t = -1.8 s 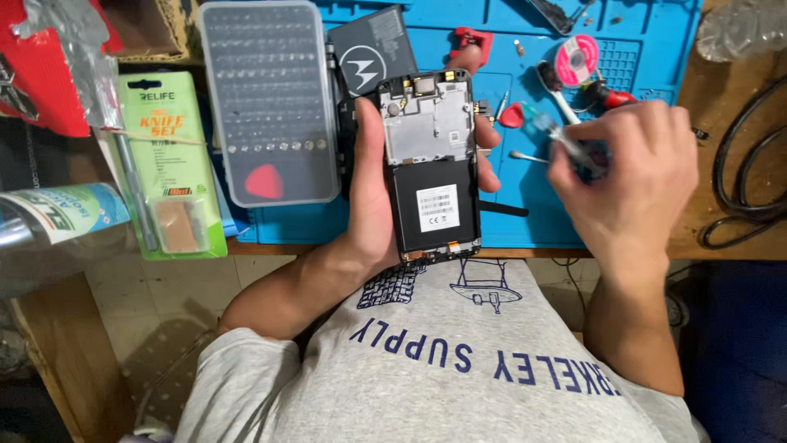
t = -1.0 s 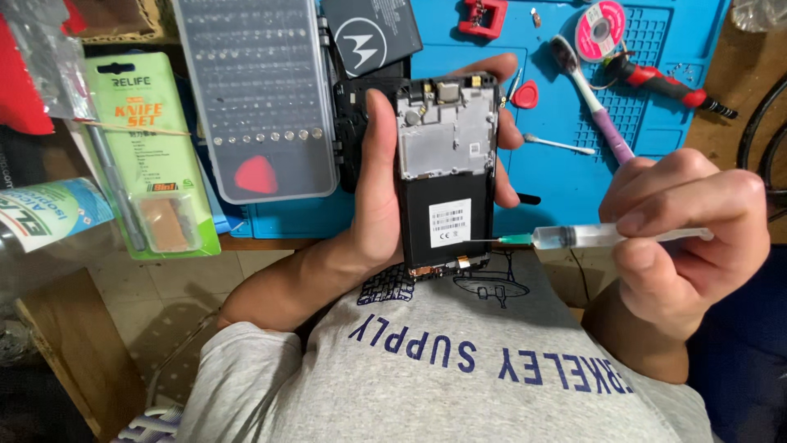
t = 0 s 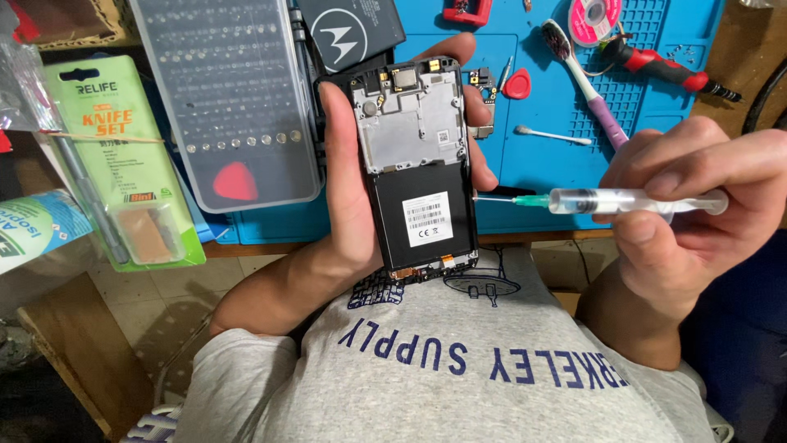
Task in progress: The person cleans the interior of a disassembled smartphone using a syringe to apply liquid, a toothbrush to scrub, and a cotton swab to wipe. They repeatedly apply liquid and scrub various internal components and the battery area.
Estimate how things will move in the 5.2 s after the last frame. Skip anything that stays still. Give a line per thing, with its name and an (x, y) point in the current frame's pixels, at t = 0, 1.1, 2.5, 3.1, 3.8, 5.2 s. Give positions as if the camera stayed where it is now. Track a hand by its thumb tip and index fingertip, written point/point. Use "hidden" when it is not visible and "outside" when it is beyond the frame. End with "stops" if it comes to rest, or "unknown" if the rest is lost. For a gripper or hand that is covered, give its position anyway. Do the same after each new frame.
disassembled smartphone frame: (416, 171) (458, 210) (465, 206) (462, 203) stops
clear syringe with green needle hub: (615, 202) (638, 193) (580, 196) (618, 197) (645, 180) (647, 214)
left hand: (322, 98)/(470, 58) (389, 125)/(535, 117) (396, 128)/(540, 122) (394, 127)/(534, 120) (393, 129)/(528, 121) (388, 127)/(525, 117)
right hand: (629, 219)/(676, 189) (697, 209)/(697, 189) (599, 204)/(611, 191) (636, 203)/(658, 191) (675, 190)/(700, 183) (664, 232)/(678, 225)

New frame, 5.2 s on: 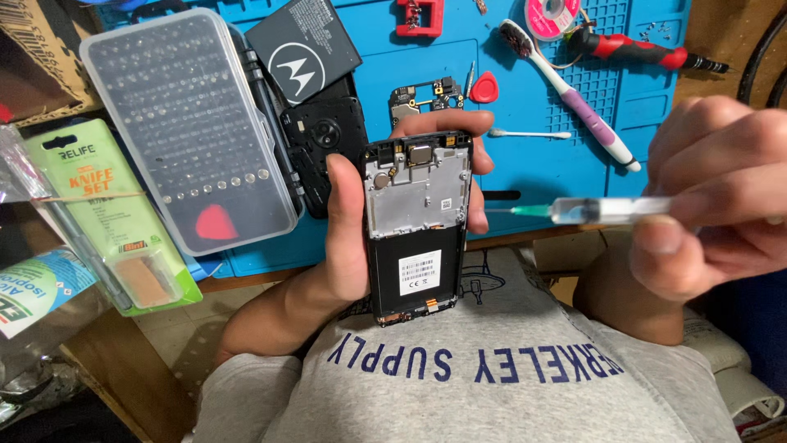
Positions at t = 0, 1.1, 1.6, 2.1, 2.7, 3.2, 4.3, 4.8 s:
disassembled smartphone frame: (417, 228) (421, 237) (417, 243) (410, 241) (413, 237) (386, 217) (417, 240) (420, 254)
clear syringe with green needle hub: (627, 210) (564, 193) (557, 200) (595, 185) (622, 177) (659, 129) (545, 152) (545, 152)
purple and white toothbrush: (571, 95) (571, 95) (571, 95) (571, 95) (571, 95) (571, 95) (573, 174) (510, 207)
left hand: (331, 169)/(481, 131) (340, 186)/(491, 139) (332, 189)/(488, 143) (325, 185)/(476, 138) (316, 181)/(471, 127) (278, 171)/(420, 97) (327, 172)/(470, 118) (337, 187)/(473, 135)
right hand: (645, 230)/(662, 219) (589, 203)/(628, 188) (579, 209)/(604, 193) (622, 194)/(640, 187) (640, 183)/(654, 179) (664, 147)/(739, 140) (590, 190)/(613, 182) (515, 219)/(537, 212)

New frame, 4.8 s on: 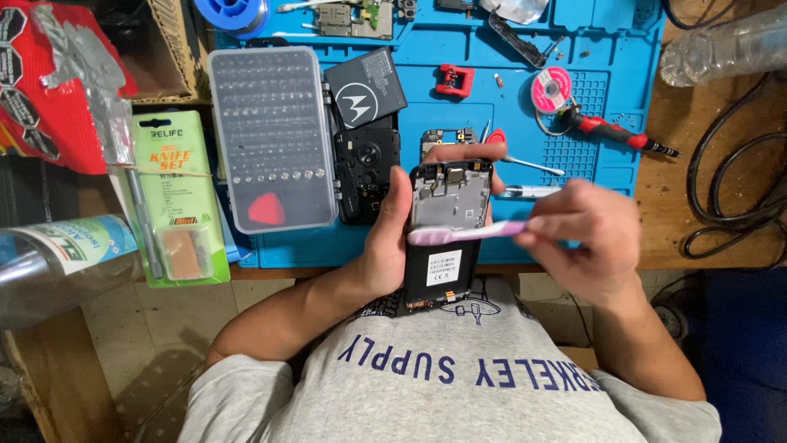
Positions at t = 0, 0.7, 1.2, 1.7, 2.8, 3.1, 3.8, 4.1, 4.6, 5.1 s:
purple and white toothbrush: (510, 229) (512, 224) (522, 210) (530, 204) (571, 207) (551, 231) (552, 209) (535, 216) (514, 230) (528, 215)
right hand: (513, 241)/(531, 236) (515, 237)/(545, 231) (532, 223)/(557, 221) (544, 220)/(567, 216) (582, 218)/(609, 223) (557, 243)/(585, 240) (558, 226)/(584, 232) (537, 227)/(555, 239) (517, 245)/(547, 250) (531, 225)/(559, 228)

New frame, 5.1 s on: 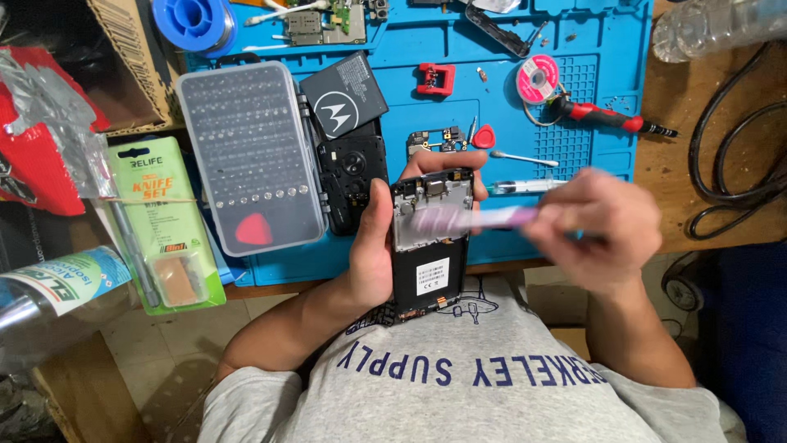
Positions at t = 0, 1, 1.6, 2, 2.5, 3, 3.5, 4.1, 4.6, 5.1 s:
purple and white toothbrush: (519, 218) (547, 204) (535, 229) (493, 237) (527, 188) (510, 219) (525, 203) (523, 215) (519, 216) (530, 221)
left hand: (376, 187)/(478, 169) (370, 181)/(464, 166) (370, 185)/(472, 168) (370, 187)/(470, 169) (379, 196)/(454, 163) (375, 191)/(477, 175) stops
right hand: (523, 227)/(553, 228) (551, 210)/(567, 205) (546, 242)/(559, 228) (501, 249)/(509, 237) (533, 200)/(553, 198) (515, 229)/(530, 223) (535, 212)/(549, 206) (527, 221)/(544, 217) (523, 225)/(542, 217) (534, 229)/(552, 221)

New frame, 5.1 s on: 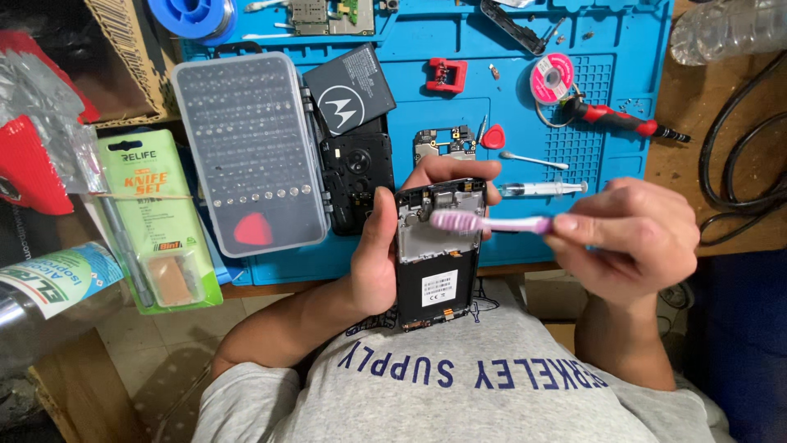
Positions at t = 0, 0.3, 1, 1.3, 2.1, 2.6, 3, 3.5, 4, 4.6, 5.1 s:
disassembled smartphone frame: (439, 255) (439, 256) (438, 252) (439, 252) (436, 246) (422, 234) (437, 239) (434, 248) (429, 245) (434, 248) (443, 249)
purple and white toothbrush: (539, 225) (557, 206) (568, 214) (578, 208) (579, 212) (554, 211) (546, 211) (544, 209) (544, 209) (544, 209) hidden
white cotton swab: (534, 160) (534, 160) (534, 160) (534, 160) (534, 160) (534, 160) (534, 160) (535, 160) (543, 151) (550, 187) (521, 200)
left hand: (380, 193)/(489, 176) (381, 193)/(484, 179) (381, 196)/(484, 174) (383, 197)/(483, 175) (371, 188)/(473, 165) (341, 189)/(445, 143) (357, 190)/(458, 149) (362, 192)/(469, 161) (357, 189)/(462, 159) (365, 201)/(466, 163) (382, 212)/(479, 170)
right hand: (544, 235)/(564, 228) (565, 218)/(582, 210) (578, 225)/(597, 219) (588, 220)/(605, 213) (585, 221)/(604, 217) (562, 234)/(575, 217) (556, 204)/(580, 195) (558, 166)/(567, 164) (565, 179)/(562, 163) (523, 210)/(546, 185) (518, 212)/(505, 194)

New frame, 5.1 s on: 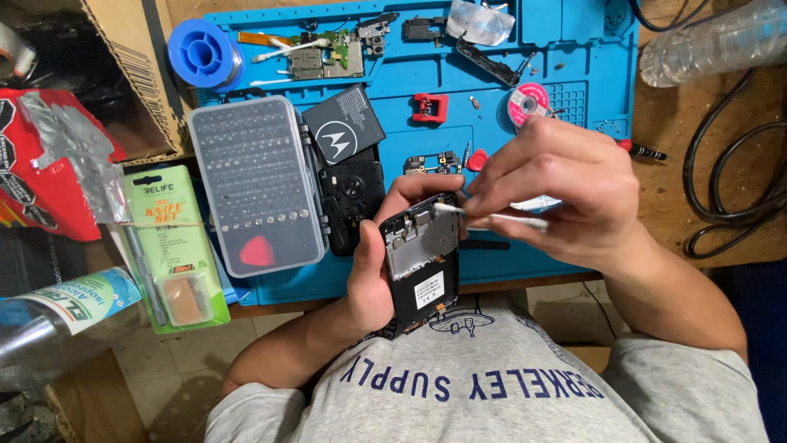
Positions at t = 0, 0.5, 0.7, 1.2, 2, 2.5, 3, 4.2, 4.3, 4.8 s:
disassembled smartphone frame: (423, 262) (432, 264) (434, 263) (440, 257) (458, 251) (455, 248) (447, 257) (437, 262) (442, 261) (462, 251)
white cotton swab: (492, 215) (447, 212) (449, 219) (450, 224) (488, 222) (483, 218) (484, 224) (485, 211) (463, 214) (462, 212)
left hand: (364, 230)/(455, 190) (390, 262)/(455, 194) (403, 275)/(455, 198) (412, 288)/(455, 203) (522, 292)/(476, 190) (517, 281)/(471, 190) (500, 317)/(461, 201) (391, 209)/(469, 202) (405, 219)/(469, 202) (447, 259)/(471, 195)
right hand: (485, 225)/(476, 210) (450, 216)/(493, 222) (452, 223)/(483, 229) (457, 221)/(489, 228) (488, 229)/(497, 218) (488, 228)/(484, 218) (478, 228)/(503, 219) (485, 205)/(489, 199) (481, 213)/(486, 202) (480, 210)/(492, 209)

